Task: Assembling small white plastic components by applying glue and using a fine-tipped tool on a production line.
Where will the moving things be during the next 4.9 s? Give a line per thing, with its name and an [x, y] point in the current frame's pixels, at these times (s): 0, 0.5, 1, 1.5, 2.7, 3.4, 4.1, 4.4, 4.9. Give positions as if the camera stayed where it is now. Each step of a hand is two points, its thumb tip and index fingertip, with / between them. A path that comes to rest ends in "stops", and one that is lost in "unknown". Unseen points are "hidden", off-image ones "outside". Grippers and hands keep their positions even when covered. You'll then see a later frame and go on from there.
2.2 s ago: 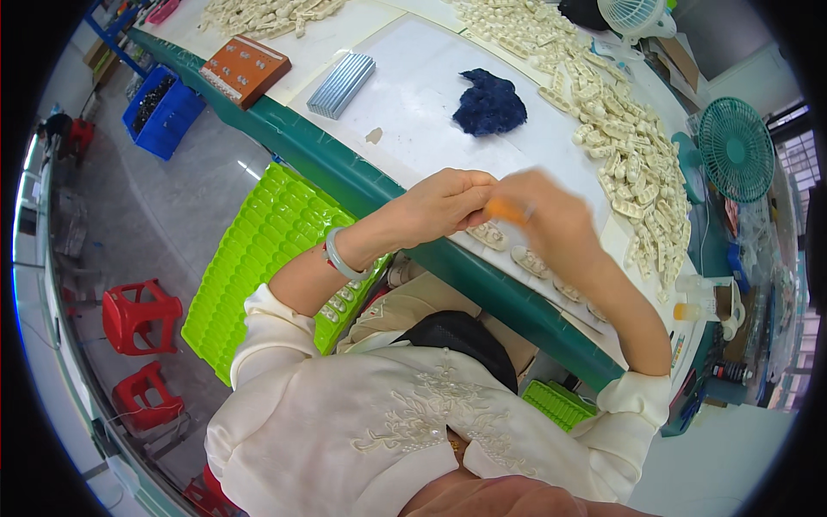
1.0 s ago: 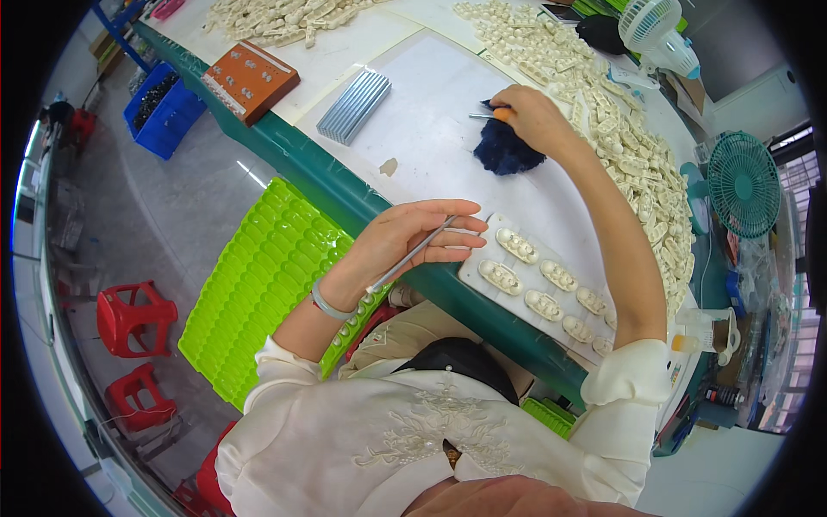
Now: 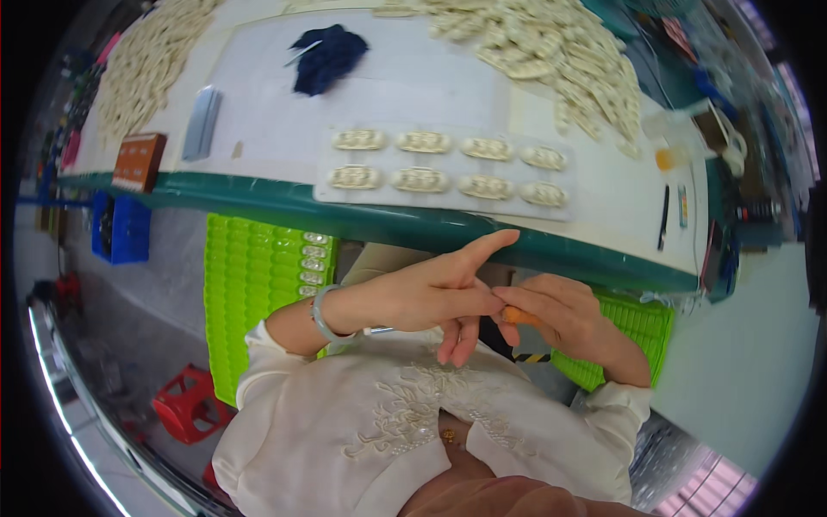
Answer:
long silver strip of small metal parts: [392, 225] [479, 227] [525, 94] [544, 115] [552, 128] [542, 129] [542, 134] [544, 134] [520, 125]
left hand: [497, 303]/[516, 245] [517, 264]/[533, 247] [544, 140]/[542, 134] [549, 152]/[549, 143] [551, 155]/[558, 139] [546, 135]/[542, 121] [540, 149]/[543, 136] [542, 150]/[546, 139] [536, 115]/[533, 101]
right hand: [515, 313]/[504, 288] [538, 261]/[528, 248] [557, 170]/[551, 162] [562, 166]/[549, 161] [557, 158]/[559, 164] [559, 147]/[563, 154] [561, 149]/[555, 154] [567, 154]/[559, 154] [544, 145]/[534, 146]

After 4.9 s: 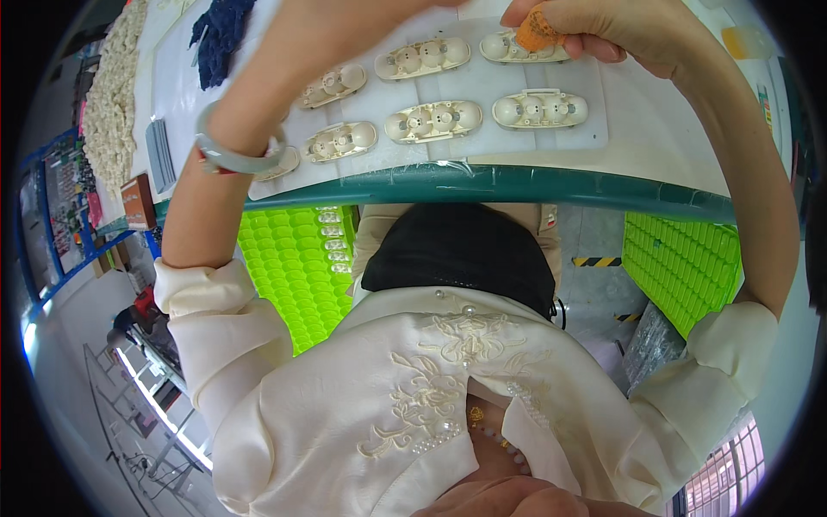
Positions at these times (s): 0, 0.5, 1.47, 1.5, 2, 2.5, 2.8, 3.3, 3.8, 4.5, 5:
long silver strip of small metal parts: [459, 7] [408, 11] [409, 13] [409, 14] [414, 15] [381, 26] [378, 25] [360, 19] [382, 20] [270, 54] [250, 75]
left hand: outside [437, 34]/[421, 18] [439, 48]/[424, 33] [438, 48]/[423, 33] [433, 47]/[425, 34] [395, 42]/[385, 29] [407, 46]/[401, 35] [398, 52]/[390, 40] [407, 53]/[404, 40] [305, 74]/[303, 57] [284, 118]/[274, 90]
right hand: [527, 25]/[515, 29] [544, 30]/[529, 29] [546, 35]/[530, 31] [546, 35]/[531, 31] [462, 42]/[465, 47] [460, 34]/[471, 50] [461, 30]/[477, 45] [452, 33]/[473, 39] [442, 38]/[463, 43] [423, 55]/[451, 48] [419, 47]/[451, 38]

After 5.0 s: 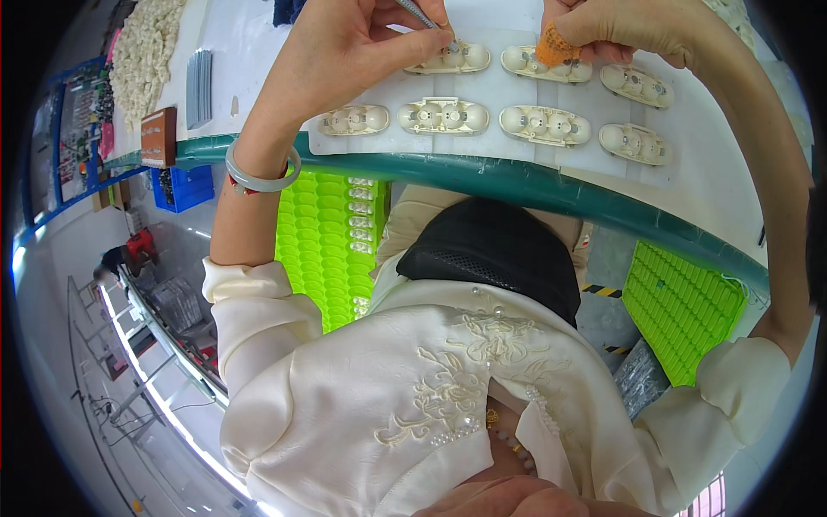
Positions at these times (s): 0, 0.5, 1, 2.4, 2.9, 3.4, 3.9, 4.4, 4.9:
long silver strip of small metal parts: [408, 6] [437, 10] [425, 9] [408, 24] [397, 24] [409, 22] [311, 41] [333, 33] [348, 33]
left hand: [432, 66]/[429, 34] [462, 43]/[456, 28] [449, 52]/[447, 36] [430, 46]/[419, 33] [420, 52]/[413, 40] [437, 46]/[427, 36] [334, 26]/[326, 1] [356, 38]/[345, 31] [378, 55]/[358, 45]
right hand: [545, 52]/[575, 55] [561, 55]/[588, 61] [491, 34]/[495, 27] [455, 36]/[470, 39] [477, 36]/[486, 43] [473, 34]/[483, 40] [453, 35]/[469, 45] [459, 39]/[469, 46] [460, 39]/[474, 47]

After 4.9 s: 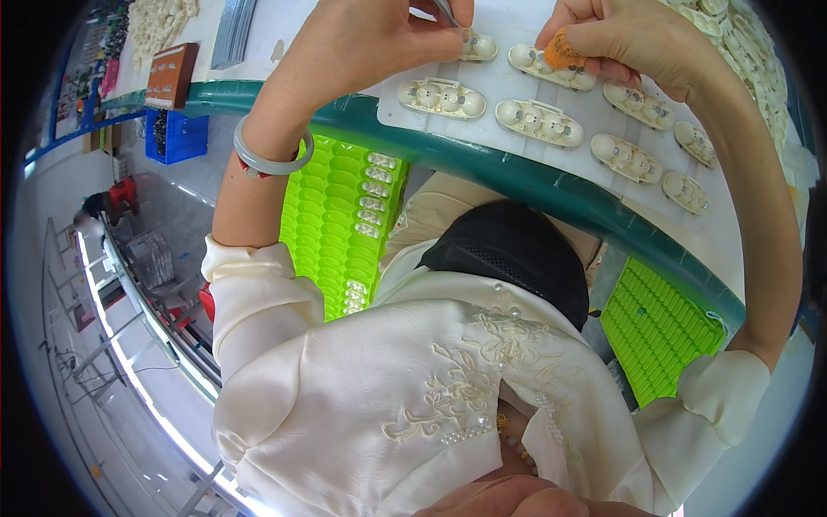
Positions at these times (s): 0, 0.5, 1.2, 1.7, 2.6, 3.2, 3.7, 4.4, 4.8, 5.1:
long silver strip of small metal parts: [443, 8] [422, 5] [409, 9] [399, 12] [405, 13] [270, 22] [297, 78] [305, 90] [482, 105] [663, 122]
left hand: [469, 40]/[450, 23] [452, 43]/[443, 26] outside [425, 17]/[412, 10] [428, 31]/[420, 17] [310, 21]/[312, 8] [361, 93]/[352, 73] [376, 111]/[365, 91] [559, 162]/[561, 131] [680, 189]/[682, 169]
right hand: [551, 50]/[556, 60] [494, 21]/[495, 27] [478, 27]/[506, 40] [476, 29]/[505, 41] [448, 28]/[453, 28] [436, 26]/[454, 37] [436, 21]/[453, 30] [456, 23]/[479, 29] [688, 135]/[676, 106] [686, 219]/[689, 180]

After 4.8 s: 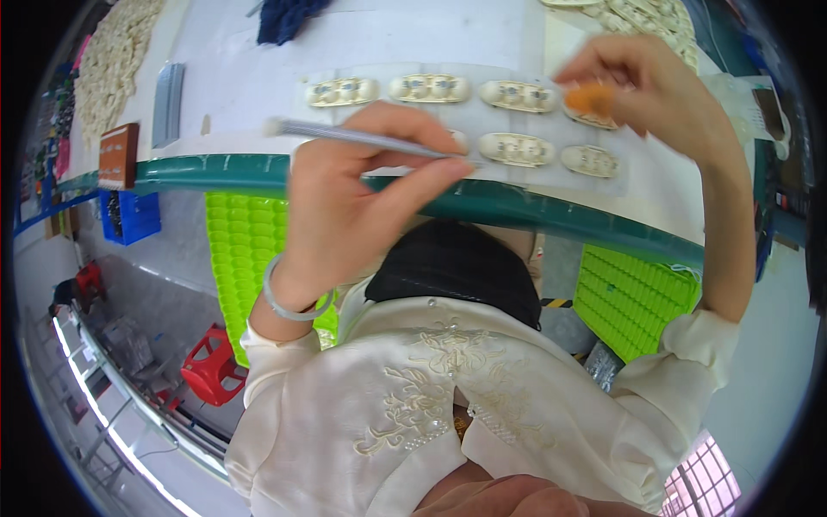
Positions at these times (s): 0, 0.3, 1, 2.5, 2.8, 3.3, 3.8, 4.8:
long silver strip of small metal parts: [368, 140] [550, 104] [566, 87] [572, 102] [574, 108] [586, 112] [596, 116] [590, 118]
left hand: [448, 170]/[442, 143] [585, 159]/[582, 141] [590, 153]/[587, 126] [589, 147]/[581, 125] [588, 137]/[580, 118] [599, 132]/[592, 113] [599, 143]/[595, 118] [614, 139]/[617, 124]
right hand: [579, 107]/[562, 84] [607, 187]/[602, 150] [596, 177]/[595, 159] [612, 150]/[602, 143] [605, 156]/[614, 156] [608, 155]/[613, 156] [610, 155]/[609, 157] [588, 143]/[585, 145]

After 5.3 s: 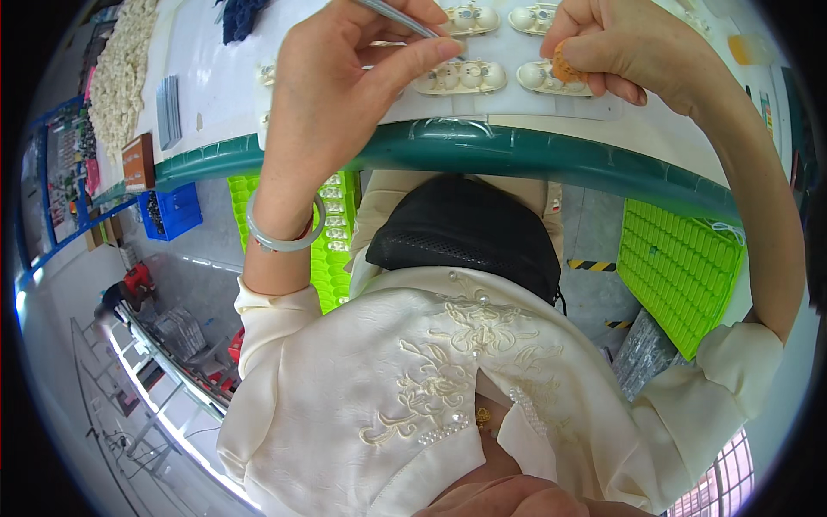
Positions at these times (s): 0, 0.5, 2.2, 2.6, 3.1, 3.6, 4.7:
long silver strip of small metal parts: [388, 12] [444, 14] [314, 50] [320, 44] [415, 9] outside [503, 0]
left hand: [442, 52]/[433, 24] [475, 56]/[463, 33] [393, 69]/[384, 43] [391, 67]/[378, 47] [487, 53]/[480, 33] [531, 68]/[525, 46] [541, 70]/[538, 46]
right hand: [559, 62]/[565, 70] [562, 70]/[568, 74] [496, 62]/[510, 72] [495, 68]/[509, 74] [617, 95]/[606, 59] [602, 123]/[581, 68] [571, 102]/[569, 75]

